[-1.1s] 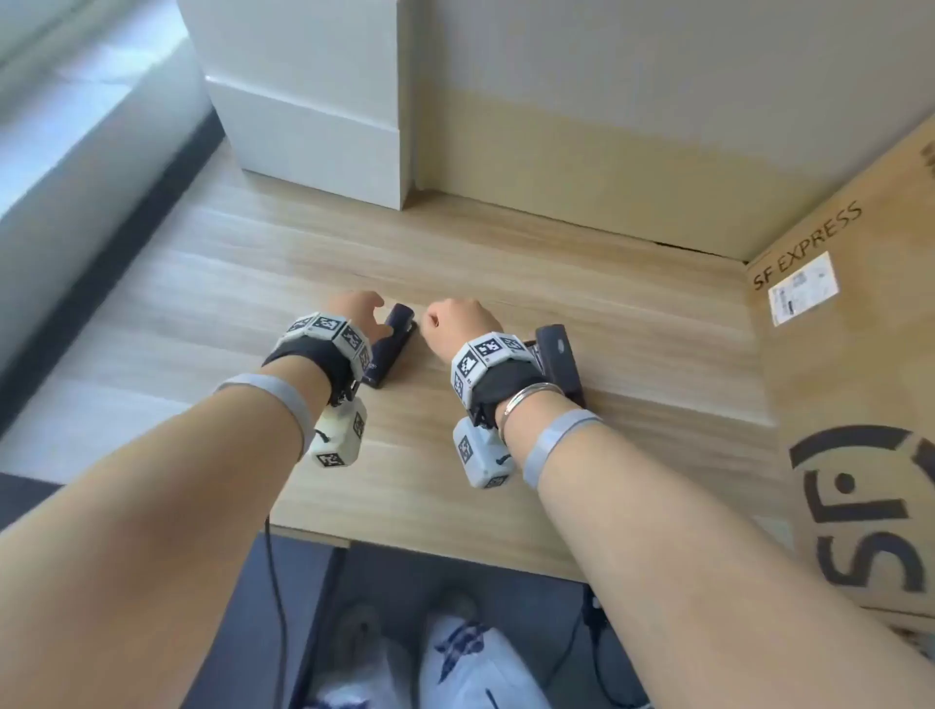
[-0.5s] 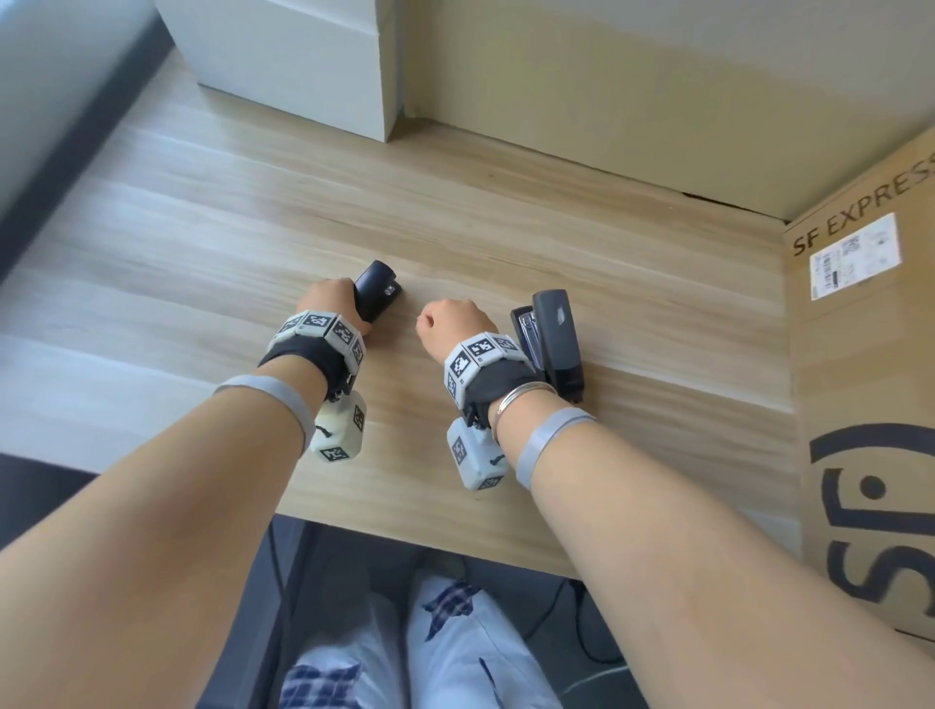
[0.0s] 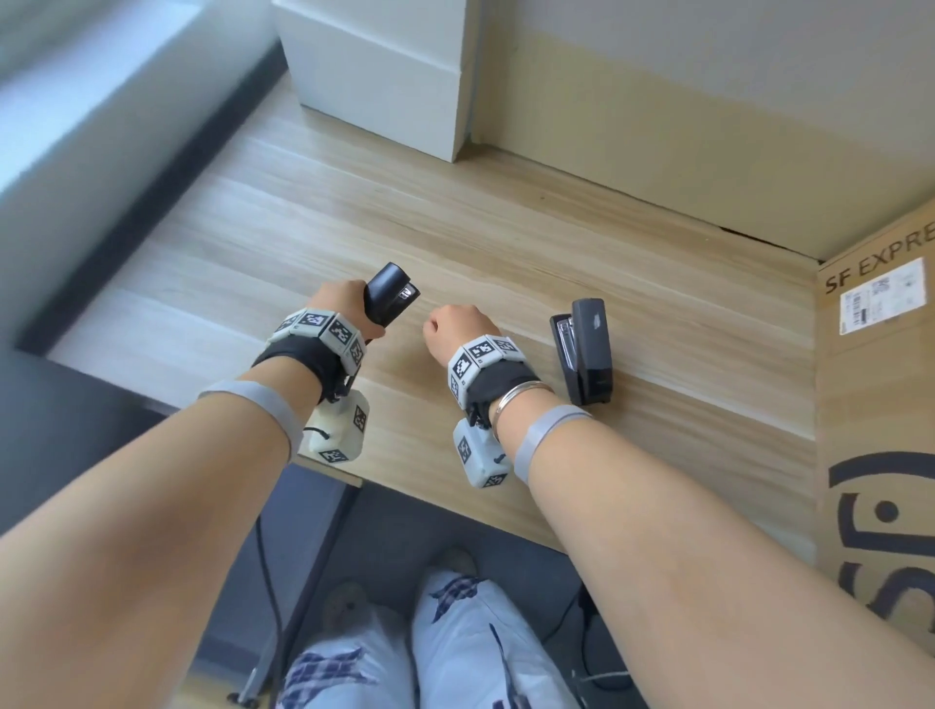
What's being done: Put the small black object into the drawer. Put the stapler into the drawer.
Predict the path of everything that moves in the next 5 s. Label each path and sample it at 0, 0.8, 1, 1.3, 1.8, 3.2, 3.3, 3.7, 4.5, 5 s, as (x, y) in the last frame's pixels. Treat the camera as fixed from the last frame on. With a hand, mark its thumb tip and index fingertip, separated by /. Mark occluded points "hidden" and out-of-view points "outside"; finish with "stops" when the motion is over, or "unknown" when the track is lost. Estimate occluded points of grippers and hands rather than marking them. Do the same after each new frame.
small black stapler-like object: (386, 297) (94, 469) (130, 495) (179, 496) (208, 488) hidden hidden hidden hidden hidden
large dark grey stapler: (584, 351) (584, 351) (584, 351) (584, 351) (584, 351) (584, 351) (599, 334) (576, 342) (544, 313) (376, 336)
left hand: (380, 331)/(363, 310) (93, 511)/(64, 498) (120, 535)/(107, 518) (167, 528)/(159, 510) (199, 517)/(190, 497) (343, 366)/(347, 356) (380, 362)/(384, 353) (432, 349)/(445, 349) (406, 343)/(417, 343) (265, 376)/(283, 375)
right hand: (438, 322)/(438, 344) (231, 411)/(228, 390) (230, 412)/(236, 379) (231, 413)/(232, 372) (231, 408)/(233, 368) (483, 344)/(483, 315) (537, 348)/(542, 311) (571, 367)/(605, 348) (532, 356)/(567, 336) (348, 388)/(390, 365)

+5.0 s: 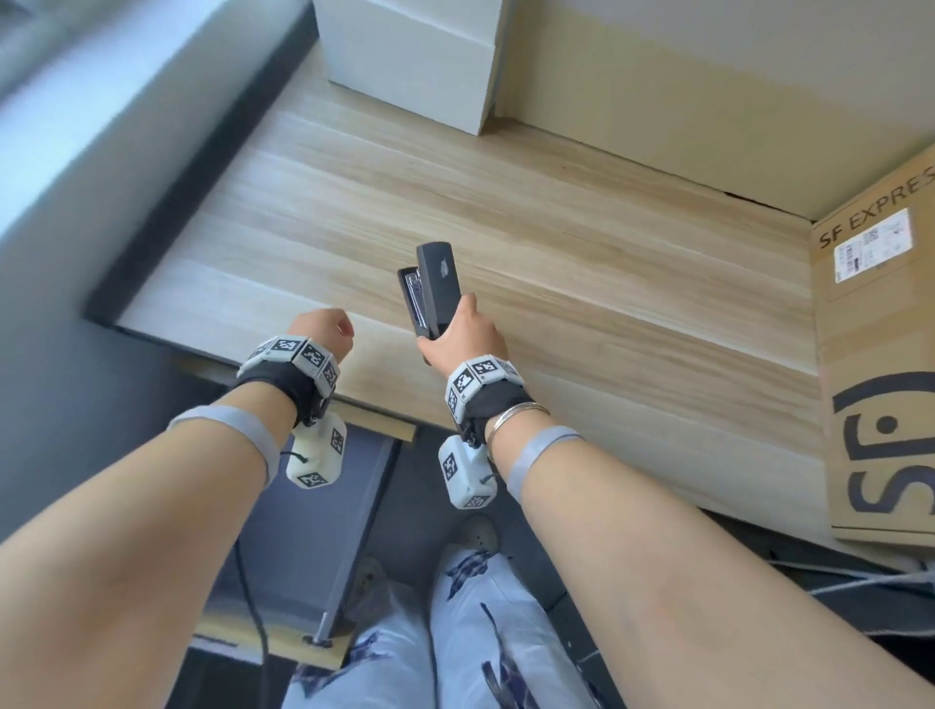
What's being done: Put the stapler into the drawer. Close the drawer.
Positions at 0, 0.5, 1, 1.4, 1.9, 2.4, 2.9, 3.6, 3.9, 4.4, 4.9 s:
large dark grey stapler: (432, 292) (293, 395) (297, 459) (316, 461) (312, 480) (302, 488) (302, 488) (302, 488) hidden hidden hidden
grey drawer with wooden front: (302, 526) (302, 526) (302, 526) (302, 526) (302, 526) (302, 526) (302, 526) (293, 487) (298, 458) (311, 433) (318, 426)
left hand: (337, 330)/(349, 331) (215, 439)/(232, 433) (202, 493)/(218, 488) (215, 492)/(231, 487) (218, 504)/(234, 499) (169, 550)/(187, 543) (168, 611)/(149, 607) (193, 579)/(182, 559) (217, 525)/(211, 529) (257, 456)/(261, 457) (273, 441)/(277, 402)
right hand: (423, 334)/(457, 313) (281, 446)/(312, 417) (286, 499)/(314, 472) (298, 492)/(327, 476) (294, 506)/(327, 492) (295, 493)/(314, 493) (297, 482)/(302, 500) (316, 445)/(320, 458) (306, 401)/(307, 413) (350, 344)/(350, 364) (356, 341)/(352, 359)

